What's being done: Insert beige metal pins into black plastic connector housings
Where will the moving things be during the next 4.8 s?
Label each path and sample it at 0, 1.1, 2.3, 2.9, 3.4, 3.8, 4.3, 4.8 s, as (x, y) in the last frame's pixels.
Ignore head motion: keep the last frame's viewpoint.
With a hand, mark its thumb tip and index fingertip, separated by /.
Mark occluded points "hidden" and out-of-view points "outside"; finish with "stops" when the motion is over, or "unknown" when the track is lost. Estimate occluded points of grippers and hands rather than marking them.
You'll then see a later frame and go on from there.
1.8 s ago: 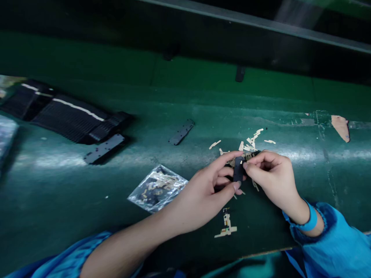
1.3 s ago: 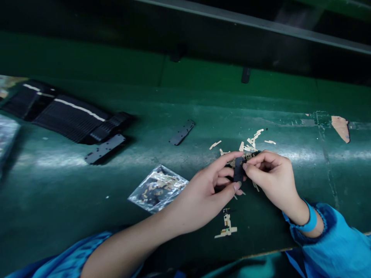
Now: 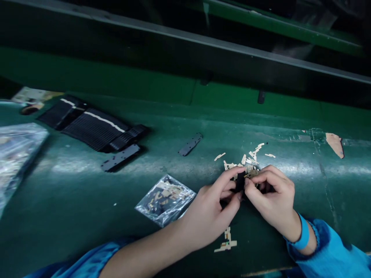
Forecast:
black plastic connector housing: (240, 182) (242, 185) (241, 180) (242, 183) (241, 181) (242, 189) (239, 183) (232, 195)
small beige and gold metal pin: (246, 178) (250, 177) (249, 174) (250, 174) (249, 174) (251, 173) (242, 174) (245, 185)
left hand: (239, 196)/(247, 172) (239, 196)/(251, 171) (238, 191)/(246, 167) (237, 195)/(249, 169) (236, 193)/(247, 168) (240, 192)/(247, 167) (245, 188)/(249, 190) (243, 193)/(254, 185)
right hand: (251, 180)/(250, 187) (253, 181)/(254, 187) (252, 177)/(250, 177) (252, 181)/(250, 186) (252, 179)/(250, 178) (254, 177)/(251, 173) (247, 180)/(249, 184) (250, 183)/(250, 187)

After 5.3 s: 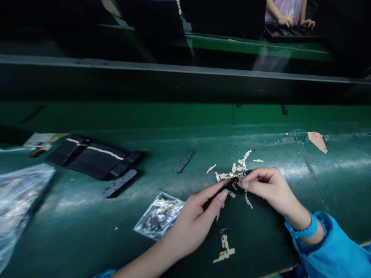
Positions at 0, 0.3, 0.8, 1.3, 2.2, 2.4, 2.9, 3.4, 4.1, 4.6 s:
black plastic connector housing: (220, 192) (223, 197) (226, 199) (225, 197) (227, 196) (228, 195) (229, 196) (226, 194) (228, 194) (224, 197)
left hand: (227, 192)/(235, 179) (231, 196)/(240, 182) (229, 200)/(239, 182) (233, 198)/(230, 216) (234, 197)/(226, 218) (235, 195)/(227, 218) (234, 196)/(226, 219) (232, 195)/(229, 212) (227, 200)/(238, 183) (231, 198)/(236, 204)
right hand: (240, 184)/(242, 185) (233, 186)/(235, 188) (234, 185)/(235, 188) (236, 185)/(238, 187) (236, 188)/(238, 193) (238, 189)/(239, 191) (238, 190)/(240, 192) (236, 187)/(239, 183) (234, 185)/(236, 188) (239, 184)/(241, 188)

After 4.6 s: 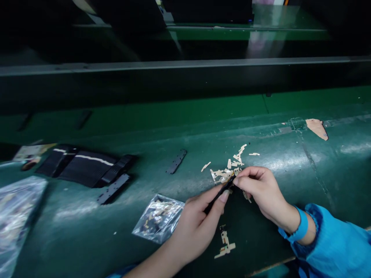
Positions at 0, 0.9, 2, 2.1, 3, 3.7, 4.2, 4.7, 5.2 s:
black plastic connector housing: (219, 195) (221, 197) (225, 194) (222, 197) (220, 191) (222, 184) (224, 187) (223, 190) (222, 196)
left hand: (226, 195)/(234, 200) (222, 197)/(233, 183) (226, 199)/(234, 182) (228, 197)/(236, 184) (221, 193)/(229, 183) (224, 183)/(224, 198) (226, 185)/(223, 205) (222, 186)/(221, 203) (225, 187)/(223, 206)
right hand: (233, 181)/(236, 184) (225, 189)/(231, 191) (235, 184)/(239, 192) (234, 182)/(240, 191) (232, 180)/(234, 183) (226, 187)/(230, 184) (229, 186)/(234, 188) (221, 195)/(235, 198) (235, 183)/(236, 186)

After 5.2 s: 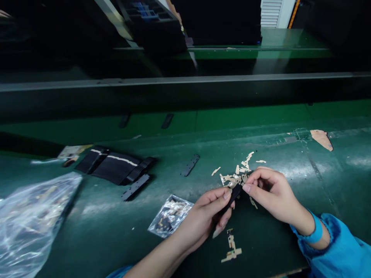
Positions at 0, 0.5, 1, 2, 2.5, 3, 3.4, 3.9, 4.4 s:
black plastic connector housing: (231, 198) (233, 200) (233, 199) (233, 198) (237, 201) (240, 204) hidden hidden hidden
left hand: (235, 190)/(232, 208) (236, 193)/(232, 211) (235, 193)/(233, 212) (233, 192)/(219, 216) (219, 177)/(223, 176) (230, 208)/(245, 202) (227, 190)/(230, 202) (231, 190)/(234, 191) (228, 196)/(239, 197)
right hand: (243, 187)/(245, 190) (246, 182)/(249, 186) (242, 188)/(246, 193) (236, 204)/(232, 198) (238, 225)/(237, 219) (242, 209)/(250, 210) (237, 206)/(238, 208) (243, 195)/(238, 201) (243, 196)/(241, 202)

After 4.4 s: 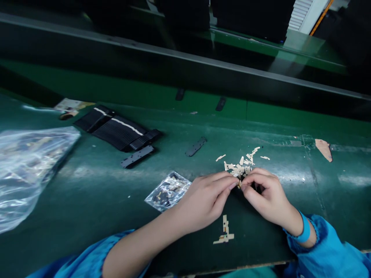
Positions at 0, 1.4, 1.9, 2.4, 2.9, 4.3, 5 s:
small beige and gold metal pin: (240, 185) (239, 189) (240, 190) (235, 178) (244, 190) (240, 194) (247, 182)
left hand: (230, 184)/(240, 187) (235, 192)/(241, 196) (234, 193)/(241, 198) (232, 180)/(230, 180) (240, 190)/(243, 204) (246, 192)/(234, 199) (203, 152)/(195, 155)
right hand: (245, 186)/(242, 192) (244, 189)/(239, 194) (246, 191)/(241, 198) (254, 171)/(250, 167) (248, 189)/(251, 194) (238, 200)/(242, 202) (245, 185)/(246, 186)

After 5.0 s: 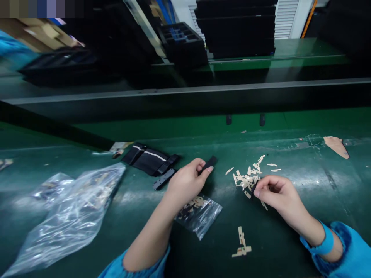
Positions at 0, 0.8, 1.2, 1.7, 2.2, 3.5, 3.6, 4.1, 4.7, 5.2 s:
black plastic connector housing: (208, 165) (248, 189) stops
small beige and gold metal pin: (254, 190) (253, 184) (253, 184) (252, 184) (252, 184) (252, 182) (252, 182) (252, 183) stops
left hand: (214, 167)/(207, 171) (251, 197)/(246, 175) (252, 199)/(249, 177) (251, 199)/(251, 177) (251, 200)/(251, 178) (251, 199)/(251, 177) (251, 199)/(251, 177) (250, 200)/(251, 178) (248, 201)/(252, 178) (247, 202)/(253, 176)
right hand: (252, 193)/(255, 194) (254, 185)/(255, 186) (254, 187)/(257, 188) (254, 186)/(257, 190) (255, 186)/(257, 190) (254, 186)/(257, 189) (254, 187)/(257, 190) (254, 187)/(257, 189) (258, 185)/(258, 188) (258, 186)/(261, 192)

